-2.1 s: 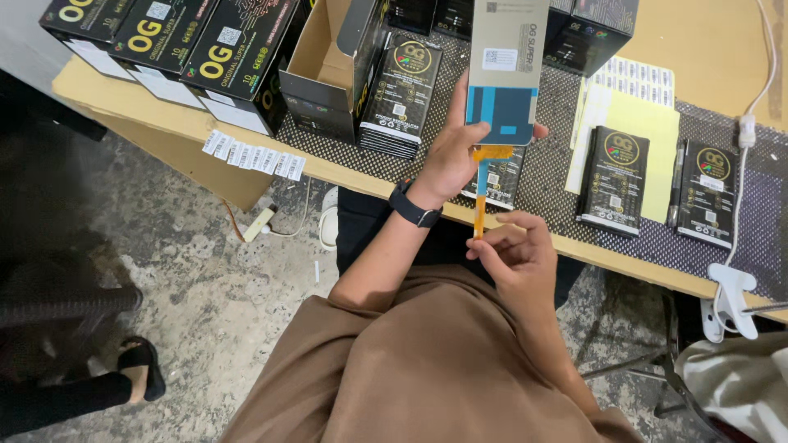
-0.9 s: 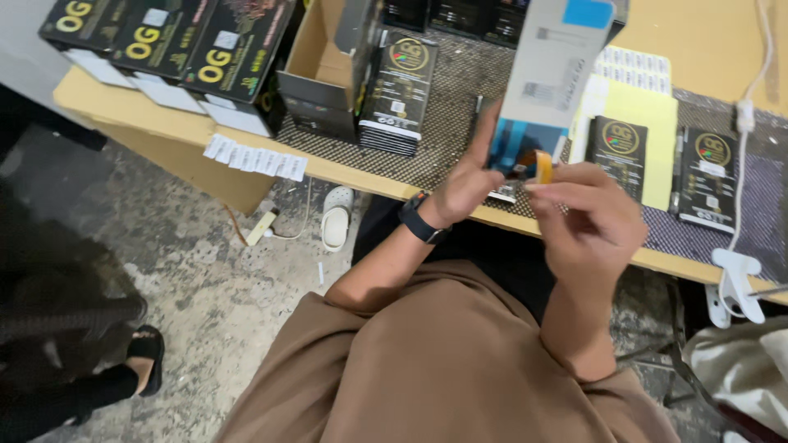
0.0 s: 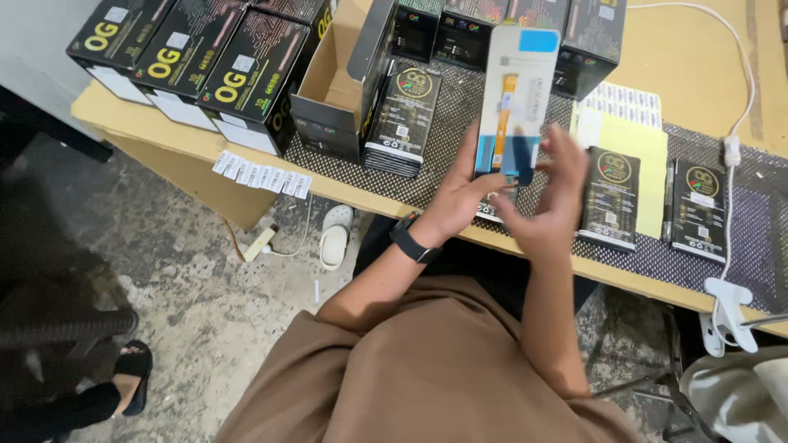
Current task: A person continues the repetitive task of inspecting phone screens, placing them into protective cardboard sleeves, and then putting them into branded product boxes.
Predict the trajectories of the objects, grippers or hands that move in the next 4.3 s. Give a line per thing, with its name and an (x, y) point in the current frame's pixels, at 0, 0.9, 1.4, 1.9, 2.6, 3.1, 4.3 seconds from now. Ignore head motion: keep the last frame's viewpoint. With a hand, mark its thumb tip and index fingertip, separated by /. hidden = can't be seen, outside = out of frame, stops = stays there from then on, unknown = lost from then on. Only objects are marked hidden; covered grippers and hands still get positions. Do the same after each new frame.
phone screen with orange flex cable: (516, 105) (528, 139) (527, 152) (525, 157) (511, 162) (527, 185) (546, 207)
left hand: (506, 180)/(490, 116) (523, 207)/(502, 120) (506, 217)/(516, 150) (499, 223)/(514, 157) (490, 232)/(503, 161) (494, 248)/(513, 171) (501, 260)/(527, 186)
right hand: (492, 193)/(559, 130) (504, 214)/(544, 180) (509, 229)/(511, 203) (501, 236)/(510, 204) (489, 244)/(494, 212) (516, 221)/(533, 192) (583, 193)/(596, 146)

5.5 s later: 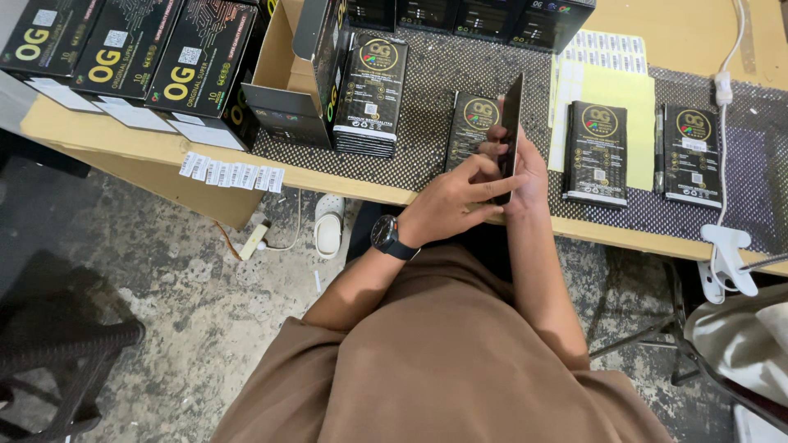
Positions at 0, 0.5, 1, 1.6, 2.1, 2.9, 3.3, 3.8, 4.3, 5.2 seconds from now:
phone screen with orange flex cable: (511, 138) (509, 142) (509, 152) (499, 173) (489, 157) (505, 134) (485, 111) (492, 121) (485, 114) (489, 129)
clear printed protective film: hidden hidden hidden hidden hidden hidden (485, 111) (492, 121) (464, 131) (478, 199)
left hand: (507, 207)/(526, 178) (510, 212)/(517, 205) (510, 196)/(515, 189) (518, 116)/(526, 104) (495, 143)/(482, 89) (452, 164)/(470, 154) (431, 149)/(435, 136) (439, 162)/(442, 145) (440, 161)/(439, 145) (435, 164)/(436, 143)
right hand: (515, 131)/(500, 100) (512, 133)/(502, 94) (510, 143)/(508, 95) (494, 168)/(500, 108) (489, 155)/(505, 107) (577, 131)/(536, 91) (554, 128)/(548, 107) (562, 125)/(565, 121) (447, 160)/(447, 159) (540, 206)/(537, 208)

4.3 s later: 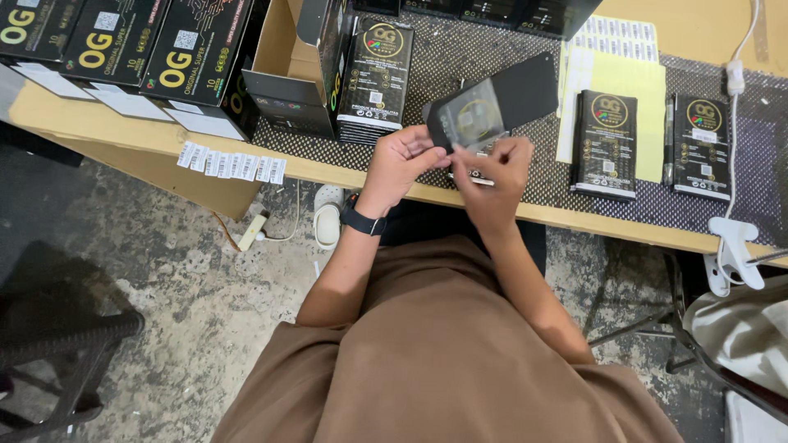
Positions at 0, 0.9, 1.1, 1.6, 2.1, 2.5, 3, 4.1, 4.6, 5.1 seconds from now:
phone screen with orange flex cable: (495, 103) (499, 119) (503, 137) (497, 126) (496, 130) (497, 131) (490, 121) (488, 130) stops
clear printed protective film: (473, 121) (486, 191) (485, 189) (472, 181) (468, 180) (469, 182) (466, 177) (477, 176) (481, 143) (482, 150)
left hand: (447, 151)/(446, 135) (443, 154)/(444, 132) (438, 156)/(440, 134) (424, 145)/(426, 126) (428, 143)/(429, 125) (428, 144)/(428, 124) stops
right hand: (456, 151)/(456, 150) (550, 199)/(546, 201) (556, 197)/(552, 195) (528, 202)/(529, 198) (521, 207)/(524, 199) (522, 209)/(526, 200) (528, 191)/(528, 187) (545, 179)/(542, 177) stops

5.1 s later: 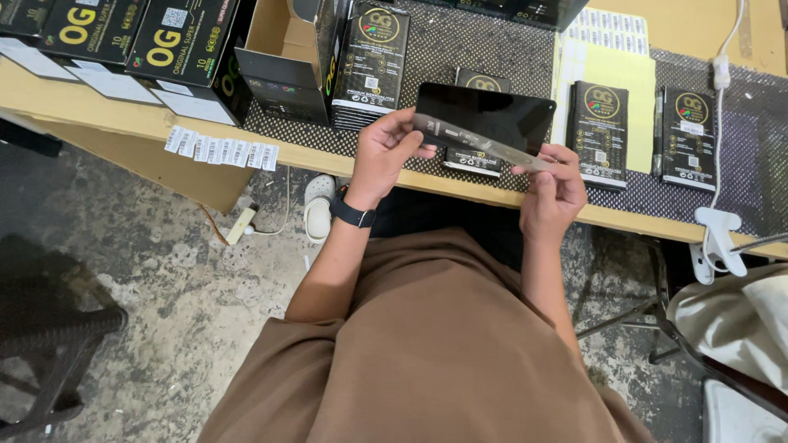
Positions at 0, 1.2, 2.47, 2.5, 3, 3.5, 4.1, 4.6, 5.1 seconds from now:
phone screen with orange flex cable: (485, 119) (483, 145) (491, 179) (491, 180) (494, 183) (489, 175) (494, 156) (493, 156) (494, 101)
clear printed protective film: (478, 141) (483, 146) (502, 156) (502, 157) (503, 186) (489, 175) (494, 156) (493, 156) (494, 101)
left hand: (418, 134)/(420, 112) (420, 132)/(432, 117) (444, 160)/(449, 156) (445, 161)/(450, 158) (444, 162)/(447, 163) (441, 158)/(442, 157) (442, 151)/(449, 142) (439, 150)/(444, 141) (446, 141)/(442, 121)
right hand: (545, 170)/(541, 169) (548, 172)/(546, 171) (578, 145)/(579, 149) (579, 144)/(580, 148) (563, 217)/(567, 220) (610, 212)/(612, 217) (441, 231)/(445, 168) (498, 232)/(495, 175) (547, 162)/(535, 144)

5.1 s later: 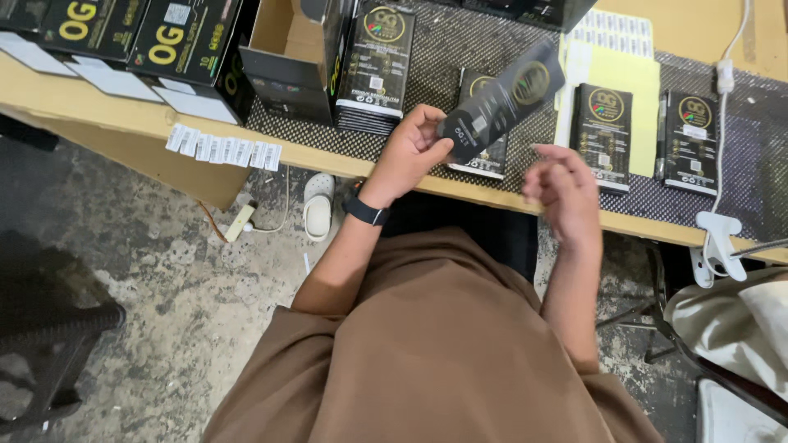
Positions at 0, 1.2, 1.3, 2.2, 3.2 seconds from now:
phone screen with orange flex cable: (501, 101) (496, 89) (501, 88) (522, 100) (531, 97)
clear printed protective film: (501, 101) (496, 89) (501, 88) (522, 100) (531, 97)
left hand: (451, 141)/(448, 121) (448, 135)/(437, 111) (449, 135)/(437, 112) (458, 131)/(469, 116) (477, 158)/(478, 144)
right hand: (553, 164)/(541, 145) (452, 165)/(469, 133) (453, 170)/(470, 135) (486, 151)/(491, 142) (493, 145)/(499, 138)

